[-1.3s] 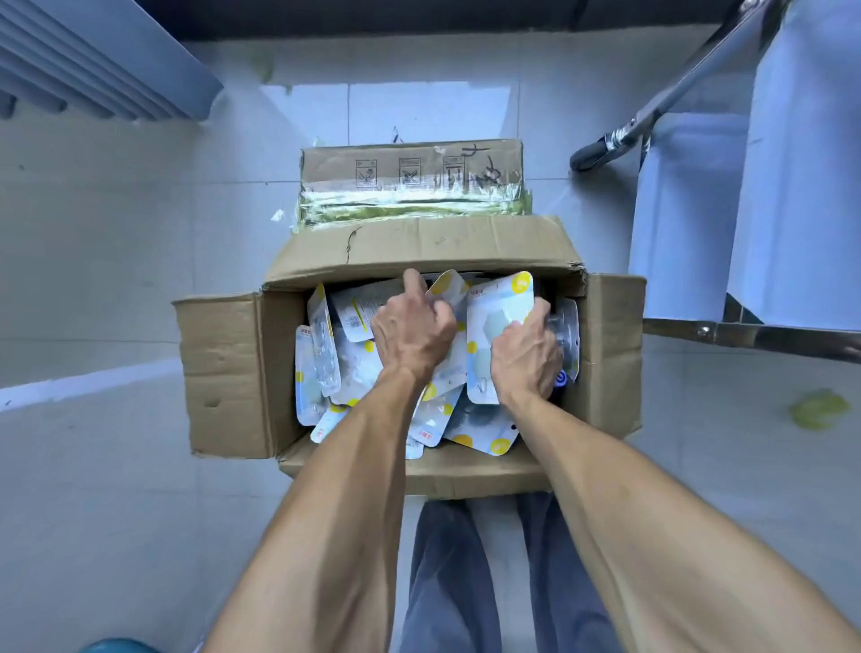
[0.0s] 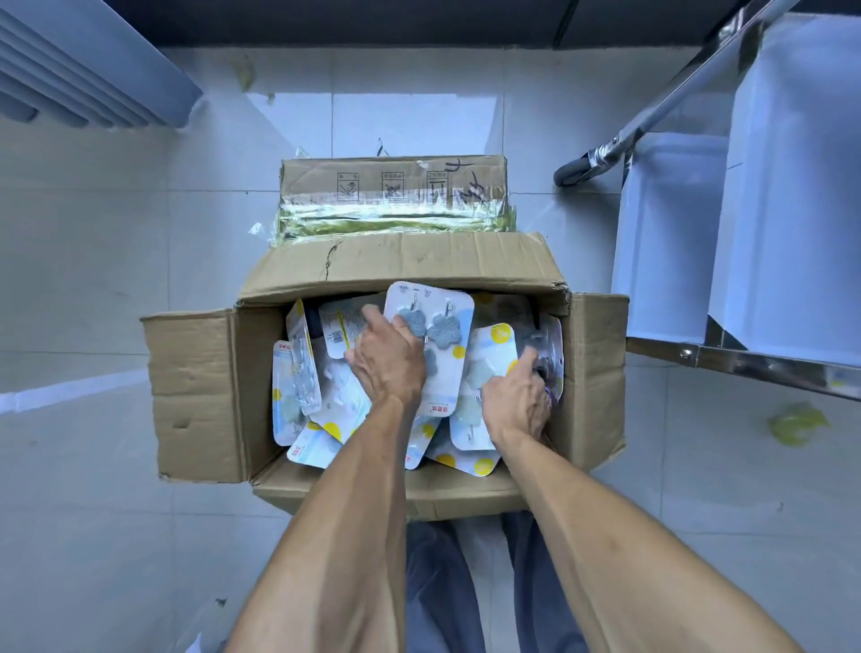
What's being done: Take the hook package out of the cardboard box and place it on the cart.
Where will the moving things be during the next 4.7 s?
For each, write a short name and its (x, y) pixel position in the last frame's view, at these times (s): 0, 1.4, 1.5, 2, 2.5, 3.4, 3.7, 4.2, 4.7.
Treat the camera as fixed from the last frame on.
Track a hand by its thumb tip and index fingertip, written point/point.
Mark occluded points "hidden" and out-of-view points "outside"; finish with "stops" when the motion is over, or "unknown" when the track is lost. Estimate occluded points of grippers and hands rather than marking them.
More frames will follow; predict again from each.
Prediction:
blue flower hook package: (430, 347) (430, 356) (434, 355) hidden hidden outside outside stops
green hexagon hook package: (482, 384) (502, 353) (515, 349) outside hidden outside outside stops
left hand: (393, 323)/(384, 325) (423, 340)/(422, 353) (426, 339)/(423, 352) unknown
right hand: (506, 380)/(523, 360) (521, 364)/(521, 363) (533, 358)/(531, 356) unknown

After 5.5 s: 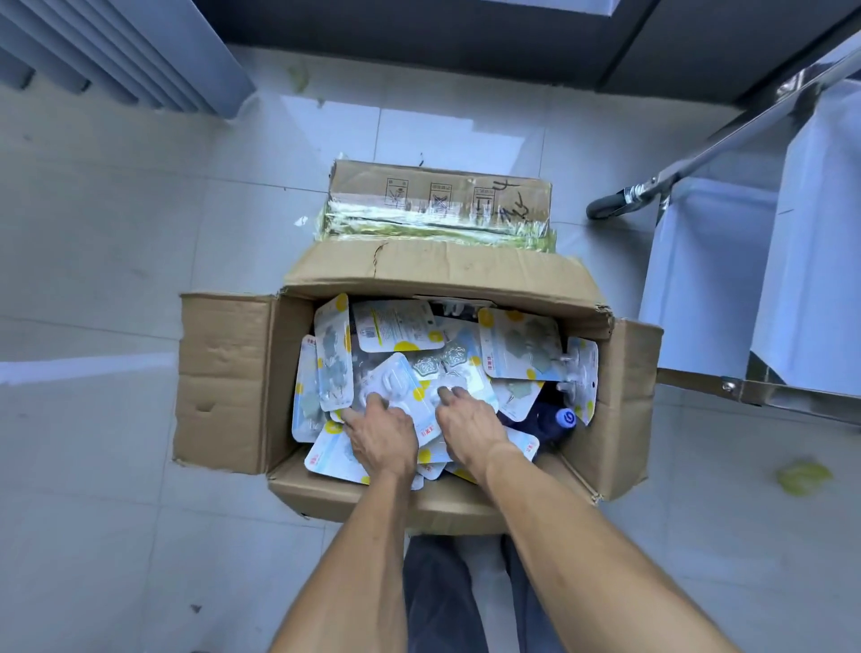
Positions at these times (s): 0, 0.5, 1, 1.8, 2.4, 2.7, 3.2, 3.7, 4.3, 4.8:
white hook package: (401, 393) (419, 392) (433, 426) (426, 345) hidden hidden outside outside outside outside
white hook package: (457, 393) (504, 419) (497, 420) (569, 387) hidden hidden outside outside outside outside
left hand: (386, 412)/(386, 409) (416, 425)/(399, 400) (412, 427)/(402, 420) (444, 400)/(431, 421) unknown
right hand: (459, 429)/(449, 419) (488, 436)/(523, 417) (526, 427)/(515, 414) (625, 408)/(596, 393) unknown

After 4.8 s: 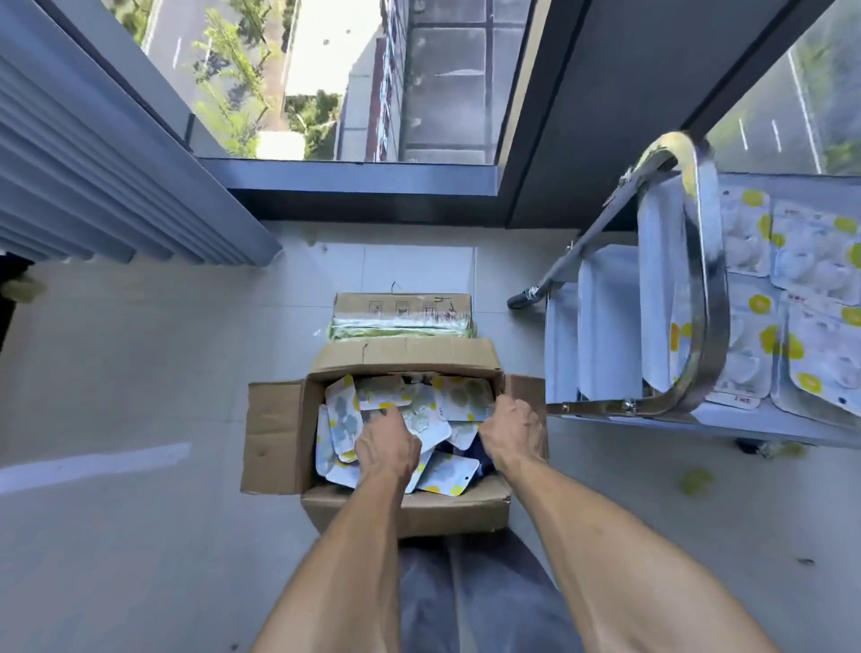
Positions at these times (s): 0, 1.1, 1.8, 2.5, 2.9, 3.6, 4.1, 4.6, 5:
green hexagon hook package: (424, 415) (416, 420) (405, 419) (409, 426) (409, 431) (485, 262) outside (758, 244) (776, 235)
green hexagon hook package: (464, 397) (457, 395) (441, 433) (452, 436) (452, 430) (573, 317) outside (829, 274) (828, 269)
left hand: (395, 434)/(393, 428) (400, 425)/(396, 429) (396, 437)/(391, 423) (403, 421)/(402, 424) (402, 424)/(401, 428) (494, 254)/(472, 257) outside (779, 218)/(761, 228) (798, 207)/(782, 220)
right hand: (504, 415)/(501, 412) (433, 410)/(454, 400) (455, 424)/(455, 423) (458, 428)/(462, 427) (462, 424)/(461, 422) (616, 311)/(609, 304) outside outside outside

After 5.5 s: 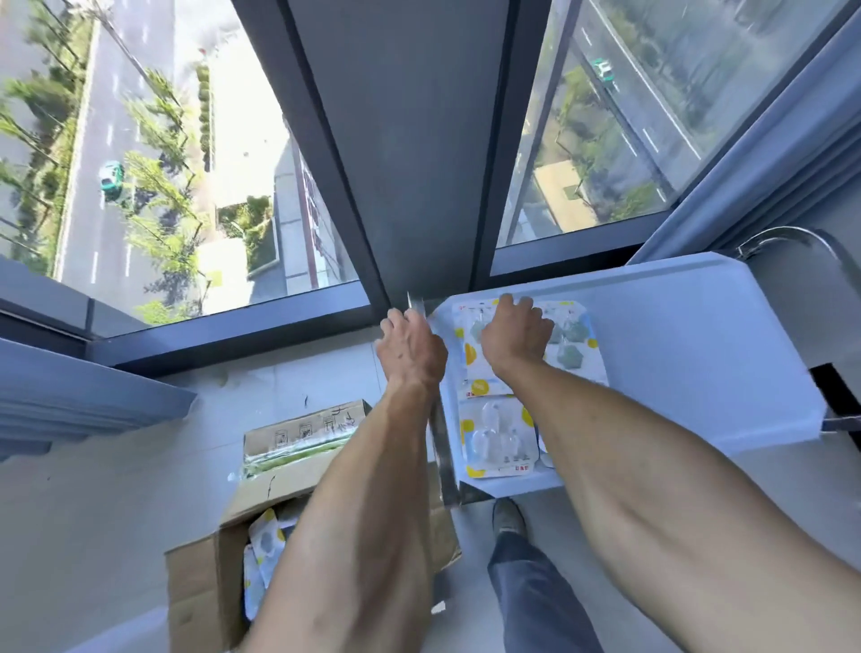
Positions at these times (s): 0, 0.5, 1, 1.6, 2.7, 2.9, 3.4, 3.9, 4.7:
blue flower hook package: (316, 534) (316, 534) (316, 534) (335, 519) (297, 519) (300, 548) (313, 542) (320, 531) (294, 539)
green hexagon hook package: (379, 497) (379, 497) (379, 497) (379, 500) (375, 528) (369, 529) (372, 548) (373, 538) (368, 521)
left hand: (418, 336)/(415, 324) (248, 504)/(248, 490) (288, 592)/(289, 591) (346, 535)/(333, 527) (276, 541)/(279, 538) (297, 576)/(300, 580) (304, 570)/(301, 560) (313, 546)/(318, 542) (291, 531)/(292, 540)
right hand: (499, 327)/(504, 310) (349, 477)/(354, 466) (356, 557)/(357, 555) (366, 521)/(371, 515) (361, 537)/(365, 527) (357, 538)/(360, 528) (365, 549)/(365, 543) (369, 542)/(367, 540) (358, 527)/(355, 524)

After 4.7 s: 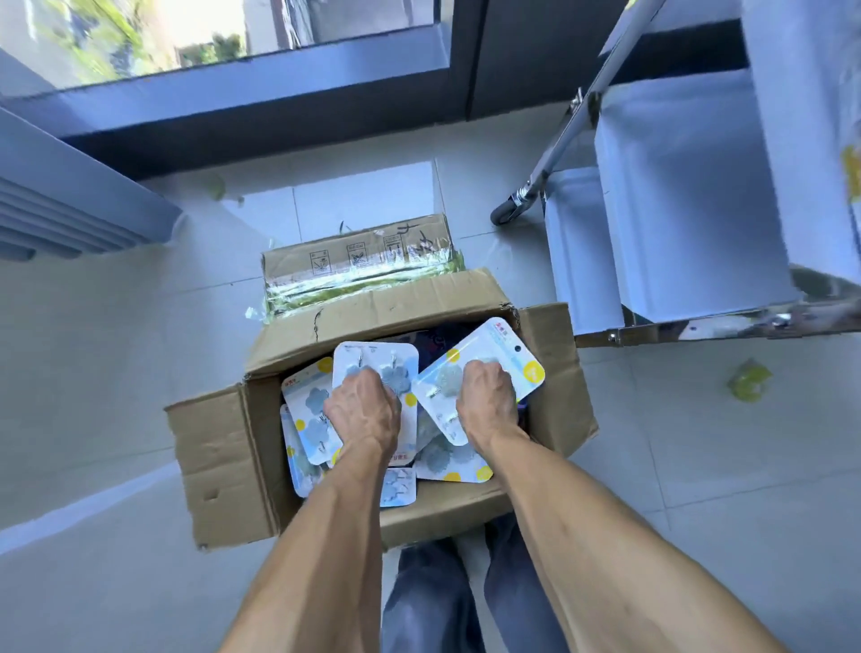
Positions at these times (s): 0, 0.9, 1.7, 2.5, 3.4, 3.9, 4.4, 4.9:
blue flower hook package: (377, 397) hidden outside outside stops
green hexagon hook package: (478, 380) hidden outside outside stops
blue flower hook package: (345, 487) (345, 487) (345, 487) (345, 487) (345, 487) (345, 487) (361, 490) (362, 491)

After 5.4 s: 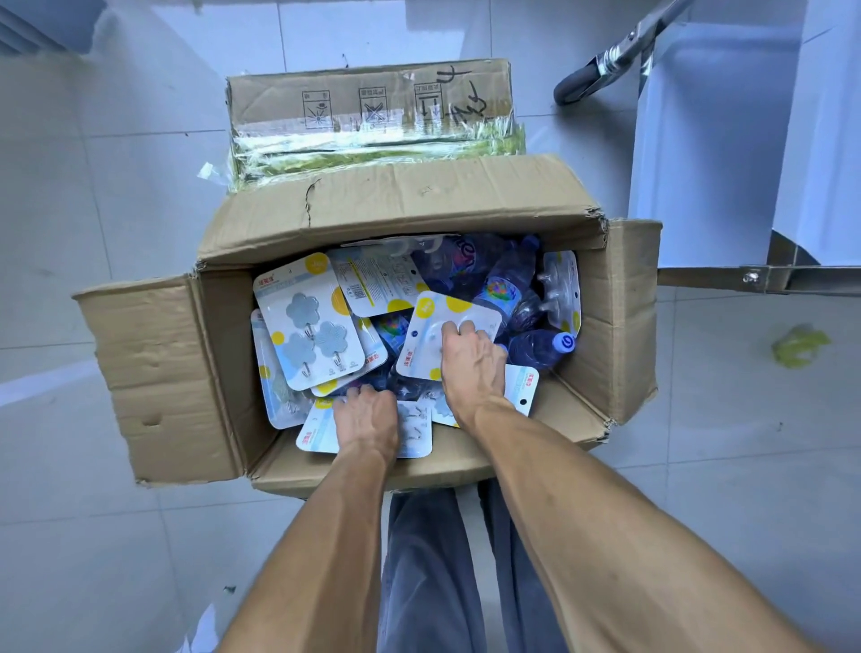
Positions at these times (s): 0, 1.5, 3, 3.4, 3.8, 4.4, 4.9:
blue flower hook package: (363, 427) hidden outside outside outside hidden hidden
white hook package: (447, 337) hidden outside outside outside hidden hidden

